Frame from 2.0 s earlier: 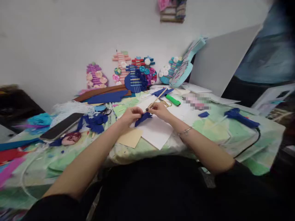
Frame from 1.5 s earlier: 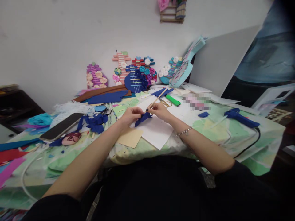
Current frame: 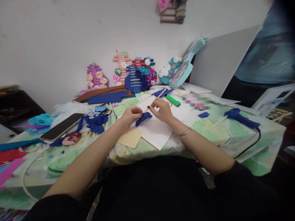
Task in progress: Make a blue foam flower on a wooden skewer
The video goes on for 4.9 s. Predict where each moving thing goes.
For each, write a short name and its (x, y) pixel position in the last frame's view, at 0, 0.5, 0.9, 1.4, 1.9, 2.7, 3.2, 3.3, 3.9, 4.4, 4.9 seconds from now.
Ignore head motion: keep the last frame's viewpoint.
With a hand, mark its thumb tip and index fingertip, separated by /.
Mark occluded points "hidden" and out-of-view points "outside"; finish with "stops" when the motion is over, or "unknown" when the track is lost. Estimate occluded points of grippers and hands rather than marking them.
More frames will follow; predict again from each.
blue foam flower: (144, 117) (144, 118) (145, 117) (142, 117) (143, 114) (146, 110) (146, 117) (147, 119) (144, 118) (146, 116) (146, 115)
wooden skewer: (158, 98) (155, 102) (152, 102) (148, 112) (148, 107) (148, 108) (156, 98) (153, 103) (147, 113) (147, 109) (148, 109)
left hand: (143, 116)/(142, 112) (144, 117)/(143, 113) (143, 115)/(142, 112) (142, 113)/(142, 109) (142, 110)/(140, 107) (141, 109)/(138, 107) (143, 112)/(143, 109) (145, 113)/(145, 111) (144, 111)/(141, 108) (145, 114)/(144, 108) (146, 113)/(144, 109)
right hand: (149, 106)/(151, 109) (150, 108)/(147, 110) (157, 105)/(152, 105) (149, 118)/(150, 118) (150, 112)/(147, 109) (147, 113)/(151, 112) (153, 104)/(153, 105) (150, 105)/(152, 109) (147, 116)/(148, 114) (148, 112)/(150, 112) (148, 112)/(150, 111)

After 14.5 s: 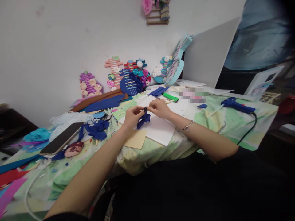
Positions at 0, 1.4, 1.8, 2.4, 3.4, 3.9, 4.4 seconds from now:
left hand: (147, 111)/(145, 109) (145, 110)/(146, 111) (143, 108)/(145, 110) (143, 107)/(144, 110) (140, 106)/(144, 109) (147, 112)/(147, 111) (147, 112)/(148, 110)

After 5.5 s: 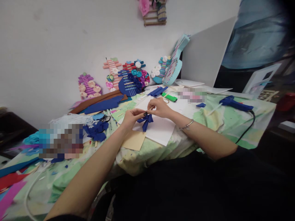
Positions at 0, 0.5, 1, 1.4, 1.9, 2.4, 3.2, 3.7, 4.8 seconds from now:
blue foam flower: (147, 119) (147, 120) (146, 119) (143, 113) (142, 112) (144, 117) (146, 117) (145, 118) (144, 115)

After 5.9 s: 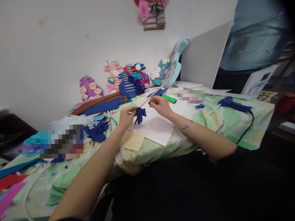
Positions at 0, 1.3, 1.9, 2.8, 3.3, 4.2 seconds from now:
blue foam flower: (140, 115) (143, 116) (146, 117) stops
wooden skewer: (150, 98) (152, 96) (155, 98) (154, 98) (153, 98) (158, 100)
left hand: (138, 111)/(141, 109) (143, 112)/(143, 109) (145, 114)/(145, 110) stops
right hand: (150, 104)/(149, 104) (146, 111)/(146, 112) (147, 109)/(148, 110) (147, 115)/(145, 110) (148, 117)/(145, 111) (145, 110)/(144, 110)

